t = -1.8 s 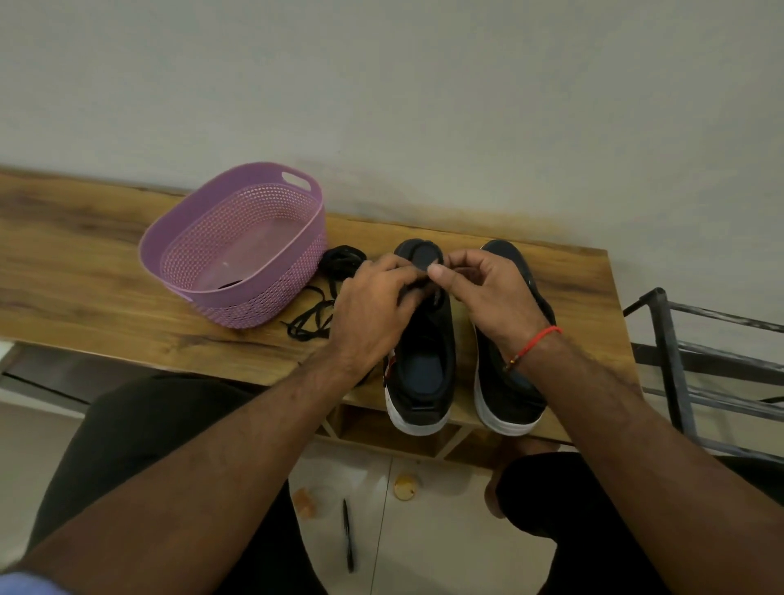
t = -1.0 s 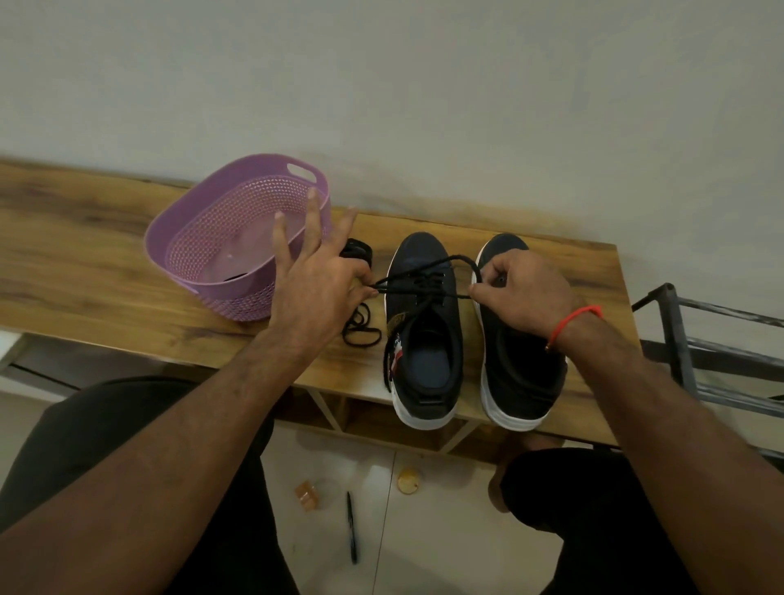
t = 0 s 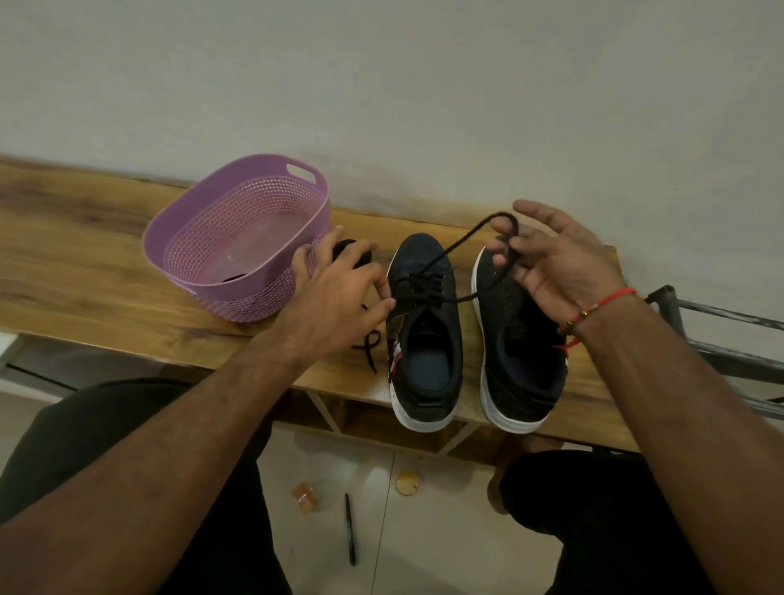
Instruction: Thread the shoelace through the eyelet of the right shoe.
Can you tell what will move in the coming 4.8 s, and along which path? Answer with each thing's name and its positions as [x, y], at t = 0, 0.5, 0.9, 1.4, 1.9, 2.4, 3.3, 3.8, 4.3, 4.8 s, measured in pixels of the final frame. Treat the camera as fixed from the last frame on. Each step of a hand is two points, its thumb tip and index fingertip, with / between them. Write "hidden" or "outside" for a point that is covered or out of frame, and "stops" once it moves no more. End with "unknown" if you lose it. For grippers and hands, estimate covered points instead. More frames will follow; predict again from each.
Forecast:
black shoelace: [451, 270] [430, 285] [439, 284] [441, 294] [438, 290] [430, 295] [429, 306] stops
left hand: [397, 302]/[387, 297] [420, 252]/[437, 291] [439, 282]/[440, 284] [414, 277]/[411, 276] [429, 313]/[414, 295] [421, 310]/[409, 275] [423, 317]/[422, 306] [428, 311]/[420, 304] [428, 309]/[419, 305] [426, 315]/[419, 307]
right hand: [512, 247]/[511, 212] [441, 276]/[438, 264] [440, 247]/[430, 272] [476, 248]/[465, 248] [458, 272]/[456, 266] [451, 292]/[443, 293] [440, 308]/[432, 307] [440, 306]/[433, 309] [439, 311]/[433, 304] [435, 305]/[433, 305]

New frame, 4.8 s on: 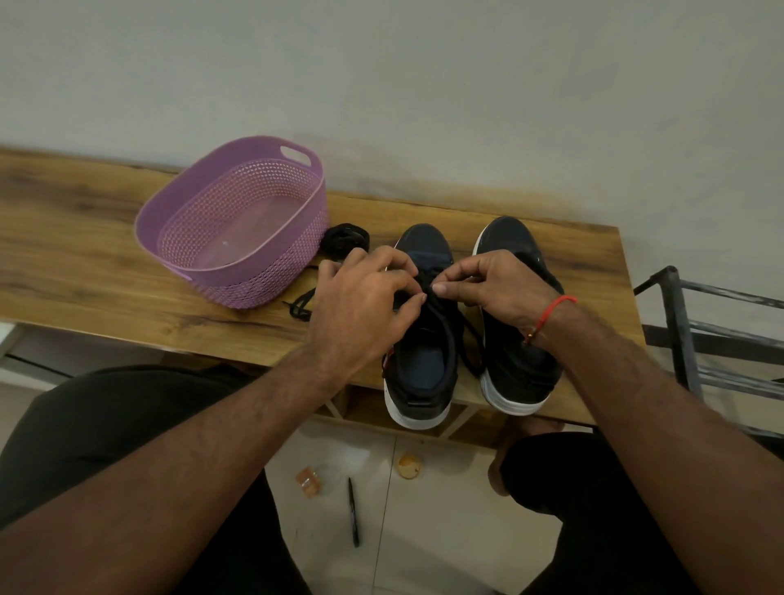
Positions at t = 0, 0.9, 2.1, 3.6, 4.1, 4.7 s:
black shoelace: [428, 286] [408, 291] [425, 288] [418, 288] [407, 286] [382, 269]
left hand: [424, 298]/[417, 289] [384, 252]/[399, 261] [424, 302]/[414, 299] [376, 258]/[390, 312] [372, 274]/[376, 276] [306, 211]/[312, 200]
right hand: [434, 287]/[432, 287] [436, 277]/[431, 279] [434, 289]/[430, 286] [460, 254]/[459, 251] [430, 272]/[422, 268] [430, 274]/[423, 271]

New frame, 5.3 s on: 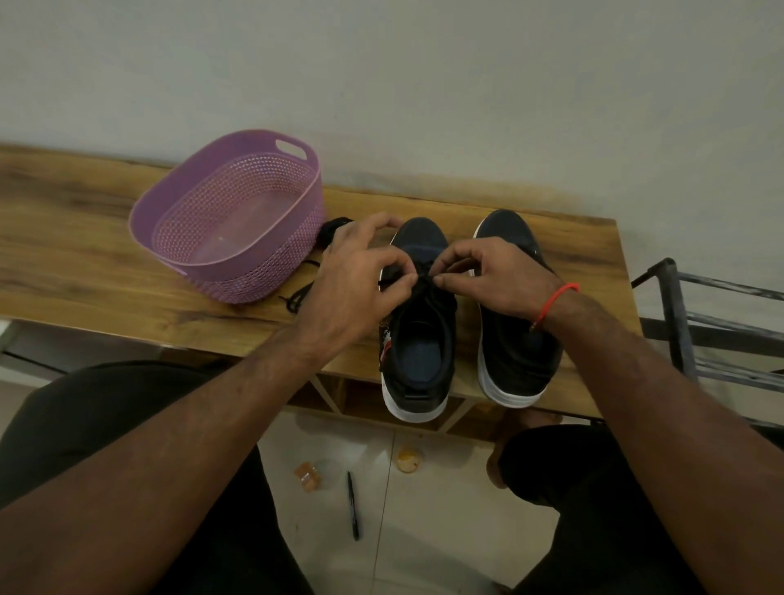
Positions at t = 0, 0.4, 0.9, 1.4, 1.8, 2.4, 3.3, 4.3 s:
left hand: [412, 281]/[409, 278] [415, 289]/[407, 286] [417, 287]/[407, 284] [414, 282]/[411, 278] [418, 288]/[413, 283] [400, 267]/[396, 262] [422, 270]/[443, 254] [417, 277]/[416, 267]
right hand: [434, 278]/[430, 276] [430, 281]/[427, 278] [429, 280]/[424, 278] [427, 280]/[426, 281] [427, 285]/[428, 284] [449, 276]/[448, 280] [431, 279]/[455, 283] [434, 292]/[444, 293]

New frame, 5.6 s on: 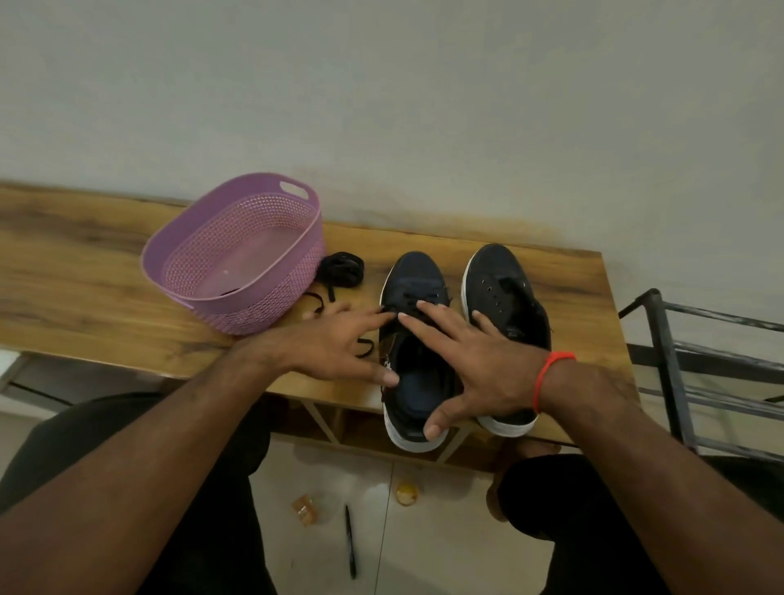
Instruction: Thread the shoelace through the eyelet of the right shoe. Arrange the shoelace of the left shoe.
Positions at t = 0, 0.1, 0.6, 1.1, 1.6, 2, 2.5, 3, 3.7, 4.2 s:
black sneaker with white sole: [415, 350] [416, 348] [408, 320] [404, 334] [404, 334] [404, 334] [404, 334] [404, 334] [360, 305] [365, 349]
black sneaker with white sole: [512, 325] [512, 325] [512, 325] [512, 325] [512, 325] [512, 325] [512, 325] [512, 325] [484, 351] [470, 365]
black shoelace: [229, 292] [229, 292] [229, 292] [240, 291] [248, 290] [234, 279] [425, 179] [561, 224] [462, 294] [542, 225]
left hand: [398, 376]/[397, 312] [407, 380]/[406, 308] [391, 332]/[386, 284] [237, 202]/[256, 175] [137, 215]/[141, 161] [158, 182]/[169, 151] [424, 226]/[421, 194] [492, 265]/[489, 278] [443, 301]/[434, 309] [415, 233]/[427, 223]
right hand: [425, 430]/[401, 311] [422, 427]/[402, 309] [407, 370]/[399, 277] [387, 257]/[381, 222] [240, 298]/[234, 262] [221, 255]/[227, 251] [455, 160]/[437, 164] [594, 182]/[568, 199] [468, 278]/[462, 297] [606, 198]/[580, 206]

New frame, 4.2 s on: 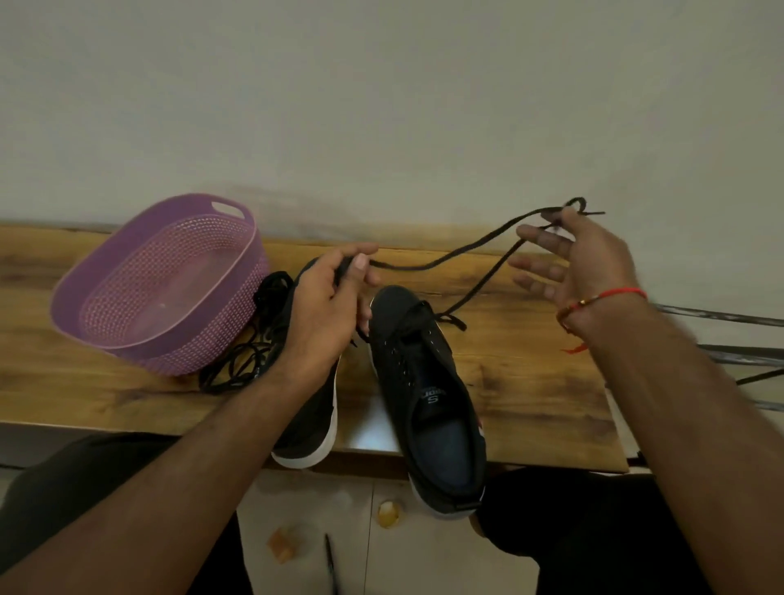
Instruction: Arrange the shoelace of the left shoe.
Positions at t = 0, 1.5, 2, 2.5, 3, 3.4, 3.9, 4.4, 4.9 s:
black shoelace: [490, 245] [501, 239] [484, 291] [454, 297] [479, 268] [475, 308] [460, 327] [449, 285] [460, 321]
left hand: [359, 258]/[373, 246] [395, 276]/[401, 266] [366, 261]/[376, 247] [416, 272]/[430, 256] [371, 244]/[380, 246] [382, 264]/[394, 242] [399, 261]/[444, 311] [357, 240]/[375, 255] [444, 312]/[450, 342]
right hand: [559, 208]/[533, 217] [556, 216]/[548, 209] [544, 239]/[531, 206] [452, 268]/[437, 269] [518, 229]/[504, 213] [504, 254]/[485, 236] [434, 286]/[442, 271] [493, 251]/[489, 236] [450, 263]/[439, 252]

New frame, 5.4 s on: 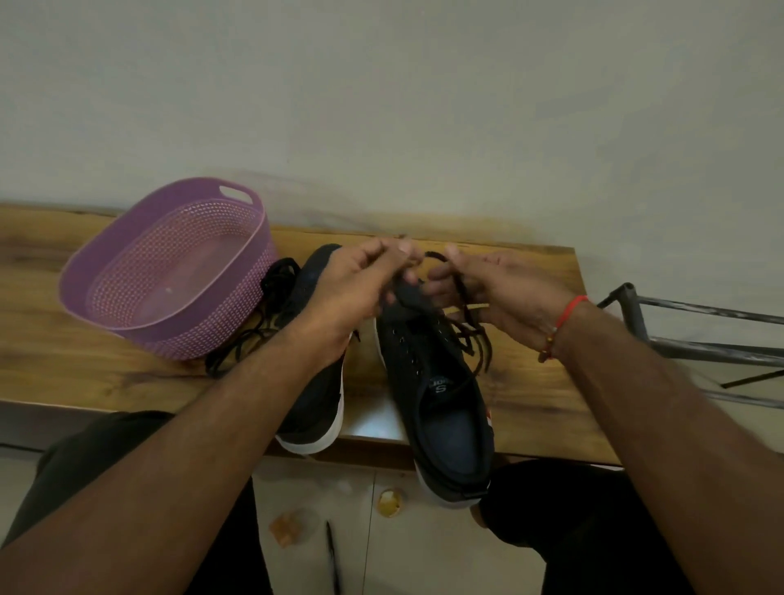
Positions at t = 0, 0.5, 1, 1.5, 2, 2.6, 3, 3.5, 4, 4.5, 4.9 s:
black sneaker with white sole: [435, 389] [435, 389] [435, 389] [435, 389] [435, 389] [435, 389] [435, 389] [440, 387] [442, 406] stops
black shoelace: [466, 313] [473, 317] [411, 326] [430, 327] [443, 323] [427, 279] [441, 306] [393, 282] [382, 300] [425, 284] [471, 307]
left hand: [405, 248]/[420, 260] [452, 322]/[445, 354] [333, 211]/[355, 212] [328, 198]/[346, 204] [434, 337]/[404, 325] [399, 234]/[389, 246] [409, 288]/[385, 271] [434, 314]/[394, 305] [440, 373]/[405, 326] [416, 344]/[396, 313] [381, 264]/[388, 271]
right hand: [443, 254]/[429, 284] [493, 222]/[468, 235] [434, 322]/[431, 344] [492, 238]/[476, 234] [472, 261]/[457, 252] [463, 274]/[457, 282] [465, 271]/[453, 277] [420, 331]/[430, 313] [433, 336]/[450, 346] [456, 271]/[459, 280] [504, 230]/[484, 222]

